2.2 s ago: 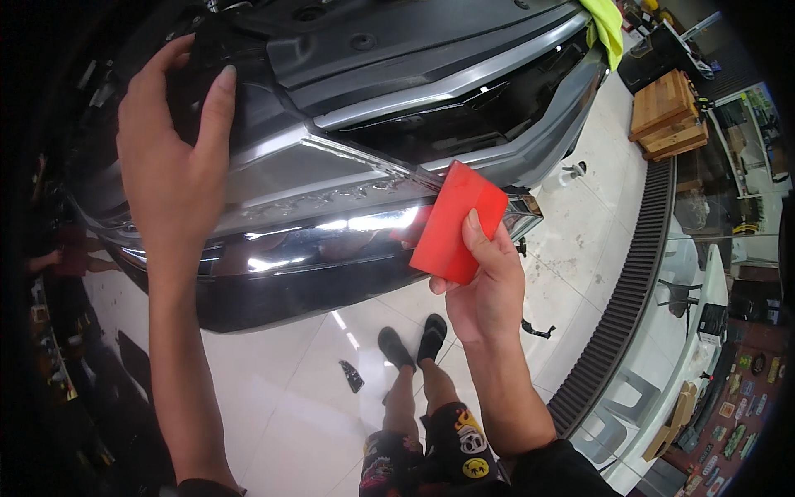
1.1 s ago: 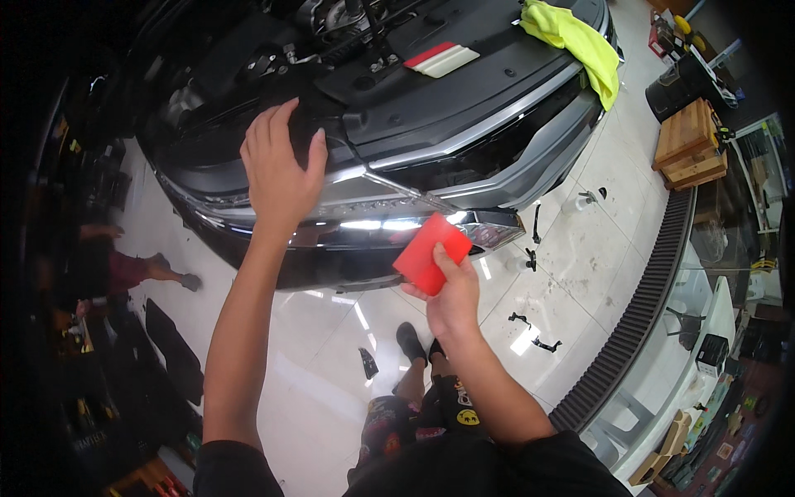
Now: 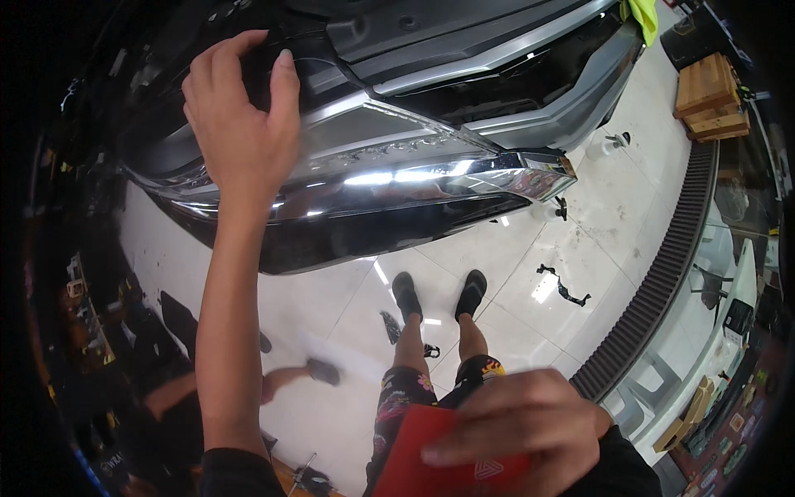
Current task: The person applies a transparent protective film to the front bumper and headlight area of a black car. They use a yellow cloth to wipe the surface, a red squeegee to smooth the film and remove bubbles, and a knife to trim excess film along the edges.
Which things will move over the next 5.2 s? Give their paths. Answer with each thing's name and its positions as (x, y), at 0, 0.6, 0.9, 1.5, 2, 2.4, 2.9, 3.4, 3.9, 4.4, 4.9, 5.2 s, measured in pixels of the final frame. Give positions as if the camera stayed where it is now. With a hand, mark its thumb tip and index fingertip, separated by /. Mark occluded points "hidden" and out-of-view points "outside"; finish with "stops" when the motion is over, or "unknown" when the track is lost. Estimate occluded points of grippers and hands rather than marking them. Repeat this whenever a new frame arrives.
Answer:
red squeegee: (441, 462) (406, 419) (406, 419) (406, 419) (392, 405) (556, 142) (512, 136) (504, 135) (491, 130) (489, 138) (477, 143) (466, 150)
left hand: (291, 55)/(266, 31) (314, 52)/(286, 20) (301, 58)/(277, 32) (314, 45)/(278, 9) (316, 39)/(276, 1) (299, 43)/outside (313, 42)/outside (308, 37)/(267, 2) (319, 45)/(281, 6) (354, 75)/(350, 28) (370, 78)/(390, 64) (365, 81)/(377, 70)
right hand: (455, 460)/(445, 459) outside (536, 63)/(525, 67) (489, 174)/(476, 134) (411, 364)/(397, 353) (541, 170)/(528, 143) (509, 169)/(498, 136) (507, 176)/(494, 139) (482, 171)/(471, 128) (492, 174)/(483, 132) (487, 176)/(483, 130) (487, 180)/(478, 137)

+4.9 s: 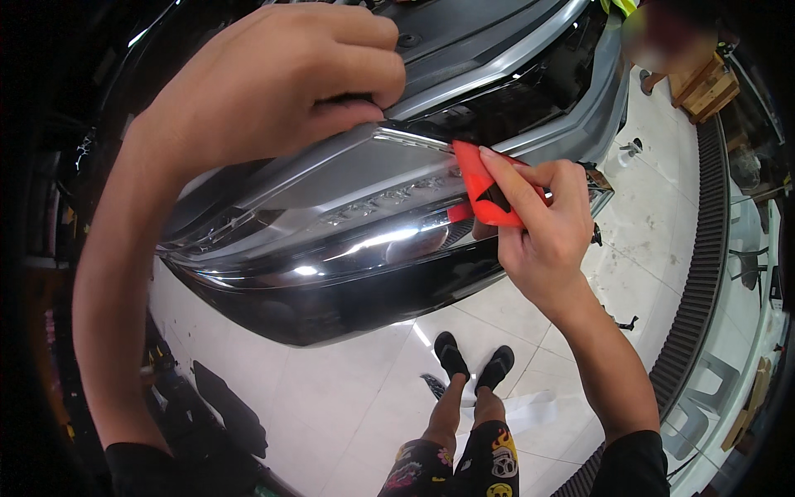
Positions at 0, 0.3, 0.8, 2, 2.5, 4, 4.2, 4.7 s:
red squeegee: (492, 184) (483, 193) (479, 199) (479, 205) (432, 191) (478, 203) (488, 191) (504, 201)
left hand: (351, 117)/(367, 96) (347, 122)/(354, 105) (353, 122)/(359, 107) (354, 128)/(371, 105) (350, 125)/(365, 104) (333, 83)/(359, 63) (337, 81)/(362, 57) (352, 52)/(350, 36)
right hand: (504, 209)/(488, 154) (506, 213)/(483, 162) (484, 219)/(471, 164) (466, 233)/(447, 155) (450, 207)/(444, 147) (503, 228)/(476, 165) (506, 219)/(478, 156) (524, 230)/(488, 168)

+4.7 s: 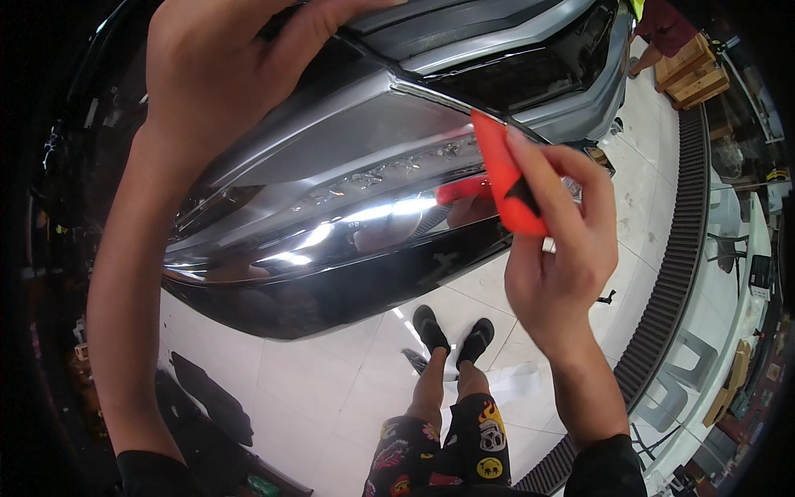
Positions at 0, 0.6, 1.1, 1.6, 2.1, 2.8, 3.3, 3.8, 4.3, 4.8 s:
red squeegee: (509, 174) (592, 134) (572, 96) (569, 102) (541, 86) (475, 380) (438, 442) (474, 299) stops
yellow cloth: (637, 7) (637, 7) (637, 7) (637, 7) (637, 7) (637, 7) (637, 7) (637, 7) hidden outside
left hand: outside outside outside outside outside (334, 1)/outside outside (305, 19)/outside (321, 62)/(361, 1) (301, 62)/(340, 1)
right hand: (542, 208)/(517, 139) (578, 118)/(578, 103) (545, 112)/(537, 72) (545, 127)/(538, 101) (535, 95)/(514, 73) (480, 377)/(458, 341) (486, 428)/(450, 426) outside unknown

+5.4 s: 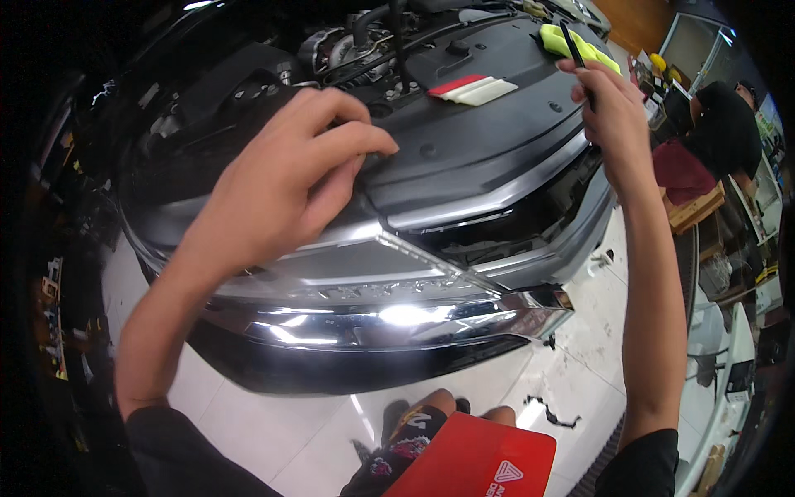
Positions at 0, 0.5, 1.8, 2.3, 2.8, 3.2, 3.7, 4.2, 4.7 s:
black knife with blue tip: (580, 67) (590, 233) (490, 259) (466, 264) (467, 261) (465, 265) (468, 260) (466, 248) (459, 261)
left hand: (333, 163)/(379, 149) (363, 138)/(383, 108) (412, 196)/(432, 184) (413, 211)/(431, 196) (414, 213)/(431, 195) (412, 210)/(432, 196) (407, 193)/(427, 179) (413, 188)/(433, 176) (406, 204)/(426, 194)
right hand: (583, 73)/(563, 66) (563, 275)/(590, 235) (510, 297)/(509, 282) (473, 314)/(481, 292) (477, 310)/(482, 286) (480, 304)/(477, 285) (480, 299)/(480, 279) (479, 298)/(483, 271) (473, 306)/(474, 285)

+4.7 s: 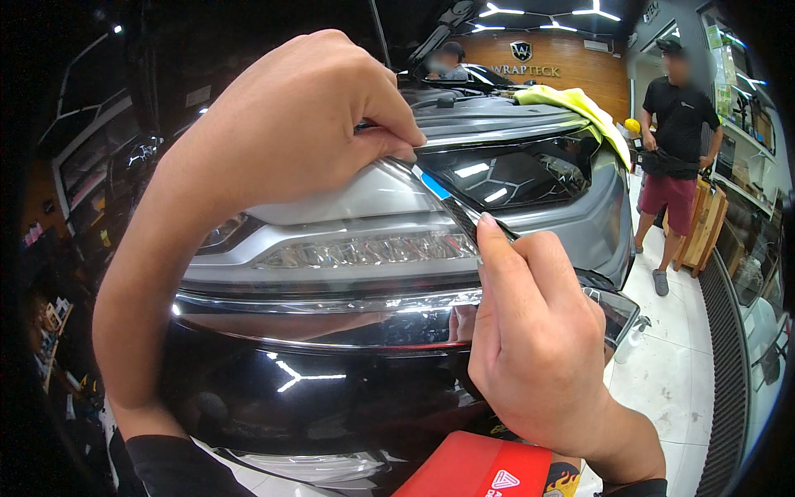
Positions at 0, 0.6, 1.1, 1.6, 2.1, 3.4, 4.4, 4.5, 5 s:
black knife with blue tip: (463, 215) (471, 213) (475, 213) (474, 219) (481, 223) (493, 230) (510, 236) (510, 237) (518, 243)
right hand: (499, 289)/(488, 230) (506, 283)/(495, 226) (508, 275)/(498, 226) (506, 283)/(497, 235) (512, 287)/(506, 240) (527, 294)/(517, 248) (535, 312)/(539, 251) (535, 312)/(539, 251) (544, 317)/(545, 257)

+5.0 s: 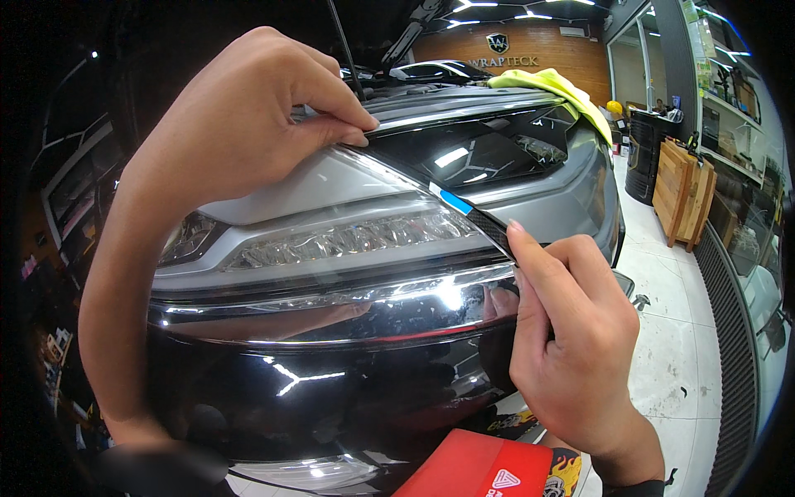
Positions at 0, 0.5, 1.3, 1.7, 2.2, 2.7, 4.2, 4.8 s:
right hand: (525, 301)/(519, 237) (532, 301)/(528, 238) (535, 303)/(529, 243) (534, 301)/(529, 247) (538, 299)/(533, 248) (550, 267)/(543, 241) (534, 272)/(525, 241) (539, 269)/(529, 244)

